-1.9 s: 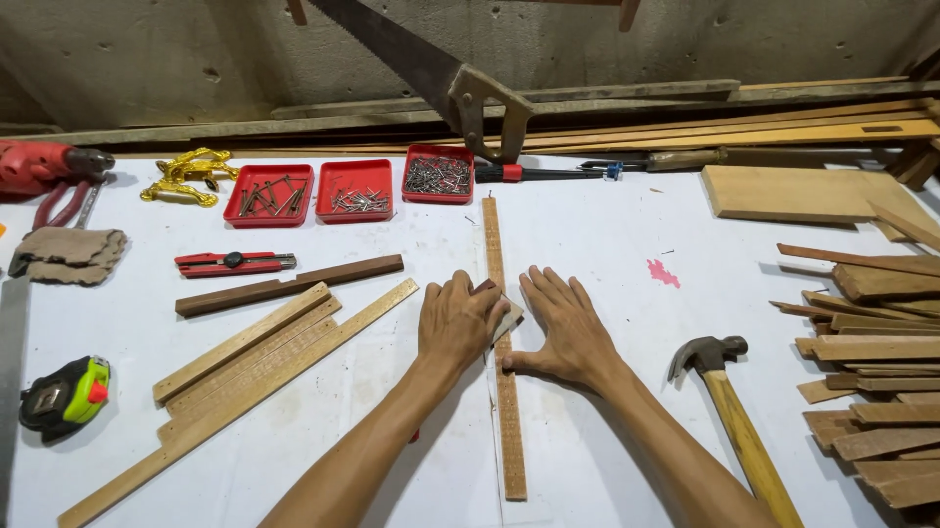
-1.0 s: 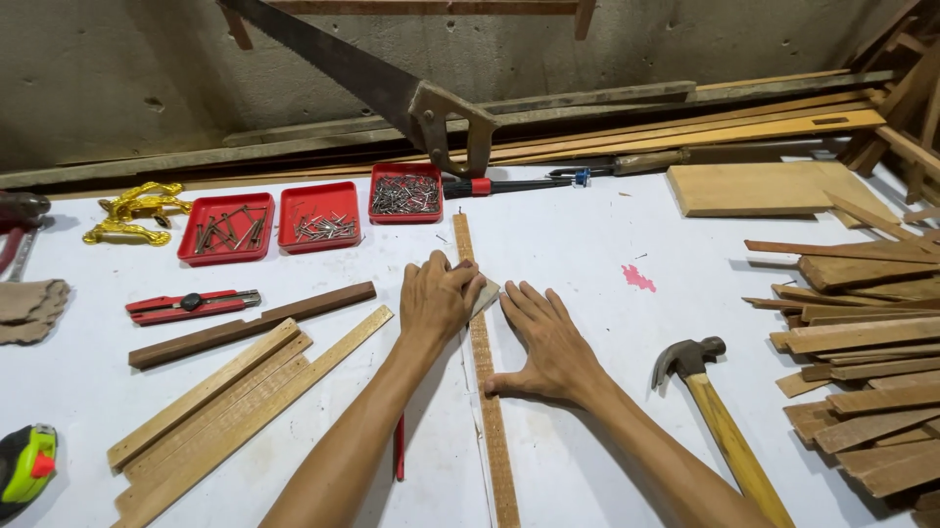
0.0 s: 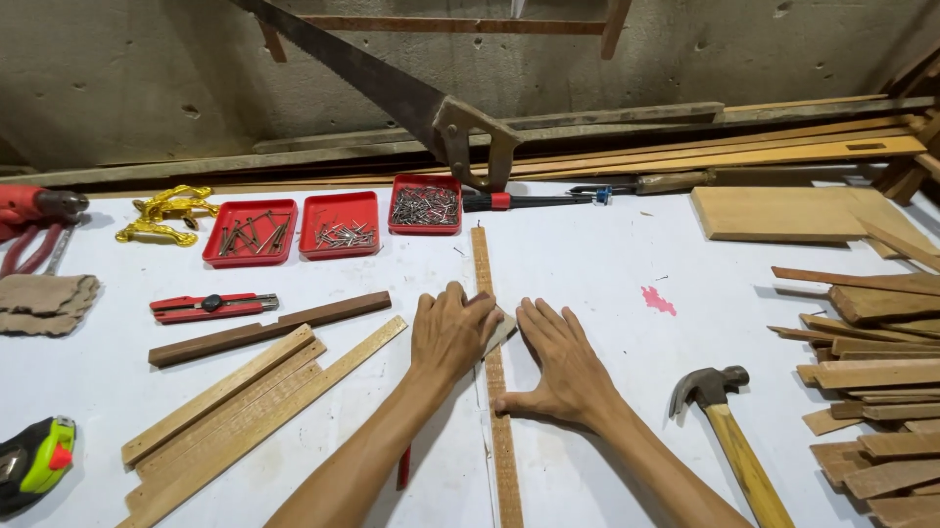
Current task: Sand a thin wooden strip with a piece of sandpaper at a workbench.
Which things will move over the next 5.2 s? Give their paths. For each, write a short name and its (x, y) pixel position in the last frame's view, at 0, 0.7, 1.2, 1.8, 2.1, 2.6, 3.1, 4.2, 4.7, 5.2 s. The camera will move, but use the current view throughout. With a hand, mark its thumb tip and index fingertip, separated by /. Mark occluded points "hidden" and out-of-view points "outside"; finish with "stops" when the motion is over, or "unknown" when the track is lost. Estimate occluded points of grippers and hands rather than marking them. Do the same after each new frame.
folded sandpaper: (498, 327) (503, 383) (497, 286) (500, 375) (502, 341) (500, 300) (502, 395) (585, 476) (552, 461) (544, 487)
thin light wooden strip: (495, 381) (500, 393) (496, 370) (500, 387) (500, 385) (497, 375) (501, 401) (518, 407) (497, 393) (505, 407)
left hand: (499, 317)/(487, 312) (505, 374)/(490, 366) (498, 276)/(486, 264) (502, 362)/(486, 358) (507, 333)/(492, 323) (501, 292)/(487, 288) (500, 370)/(489, 356) (561, 455)/(537, 418) (527, 438)/(489, 439) (507, 434)/(504, 417)
right hand: (493, 418)/(525, 311) (498, 419)/(519, 318) (493, 407)/(527, 302) (498, 414)/(525, 314) (495, 414)/(526, 308) (494, 411)/(530, 304) (497, 412)/(515, 325) (577, 479)/(571, 411) (550, 484)/(561, 415) (522, 455)/(529, 366)

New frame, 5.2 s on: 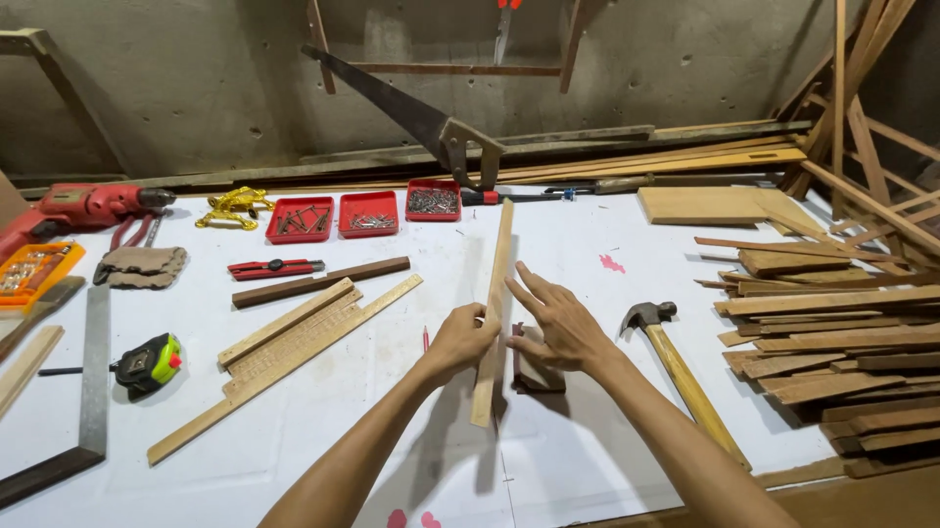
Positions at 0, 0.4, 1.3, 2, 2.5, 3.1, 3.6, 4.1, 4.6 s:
thin light wooden strip: (493, 311) (388, 300) outside outside outside outside outside (123, 399) (258, 353)
long pale wooden strip: (26, 373) (26, 373) (26, 373) outside outside outside outside (128, 407) (262, 360)
left hand: (495, 325)/(493, 324) (375, 329)/(373, 313) outside outside outside outside outside (41, 492)/(41, 449) (183, 420)/(191, 386)
right hand: (507, 343)/(509, 277) (411, 347)/(394, 281) outside outside outside (32, 512)/outside (106, 500)/(41, 468) (114, 428)/(74, 408) (233, 377)/(223, 360)

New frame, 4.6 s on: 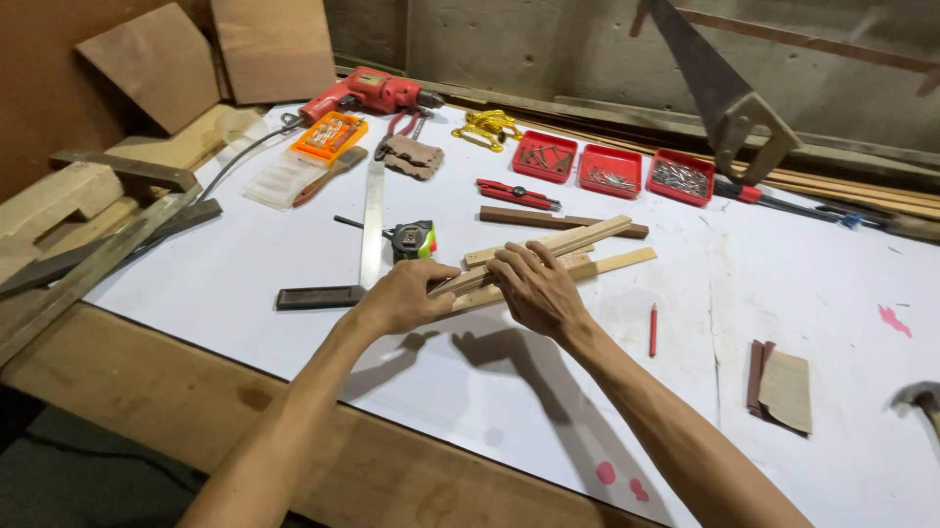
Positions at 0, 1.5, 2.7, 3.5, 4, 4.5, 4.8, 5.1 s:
folded sandpaper: (780, 386) (780, 386) (780, 386) (780, 386) (780, 386) (788, 386) (796, 377) (740, 393)
thin light wooden strip: (507, 265) (554, 309) stops
long pale wooden strip: (507, 273) (552, 316) stops
thin flat wooden strip: (585, 270) (542, 278) (728, 363) (740, 349) (735, 330) (741, 322) (750, 320) (750, 320)
left hand: (453, 298)/(458, 272) (489, 301)/(486, 285) (743, 379)/(720, 353) (754, 374)/(750, 323) (749, 350)/(746, 301) (786, 363)/(782, 321) (831, 401)/(838, 352) (761, 428)/(779, 390)
right hand: (496, 279)/(493, 261) (553, 288)/(553, 285) (747, 387)/(742, 346) (755, 389)/(761, 334) (755, 367)/(760, 313) (809, 435)/(834, 347) (820, 426)/(842, 344) (766, 426)/(788, 380)

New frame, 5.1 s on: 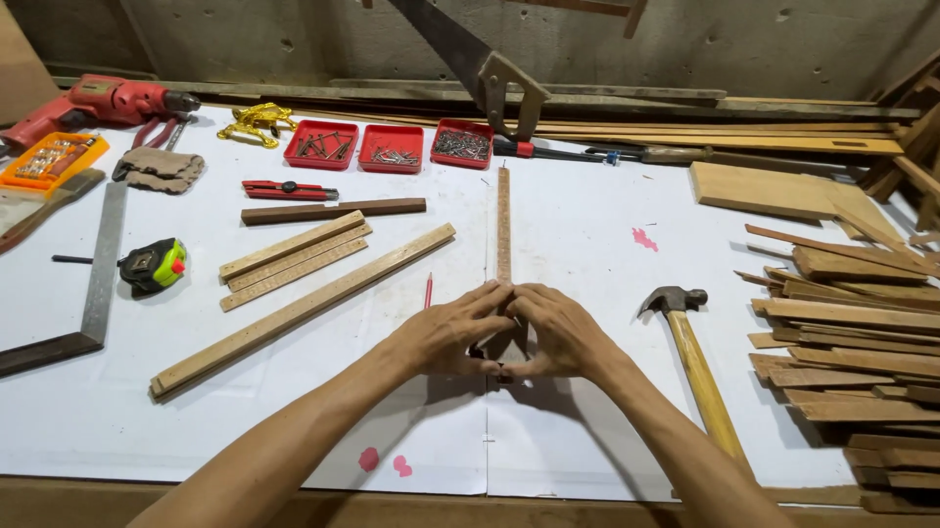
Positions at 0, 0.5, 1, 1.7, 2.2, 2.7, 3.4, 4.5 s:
folded sandpaper: (502, 340) (502, 322) (508, 248) (498, 197) (501, 262) (495, 322) (498, 240) (507, 180)
left hand: (498, 372)/(510, 331) (498, 338)/(500, 305) (502, 251)/(502, 229) (490, 208)/(508, 190) (491, 287)/(502, 269) (496, 353)/(497, 324) (493, 252)/(496, 241) (502, 188)/(508, 174)
right hand: (499, 369)/(515, 320) (495, 341)/(498, 288) (501, 255)/(503, 217) (503, 219)/(511, 187) (518, 295)/(509, 253) (513, 358)/(504, 315) (506, 257)/(503, 232) (524, 198)/(516, 174)

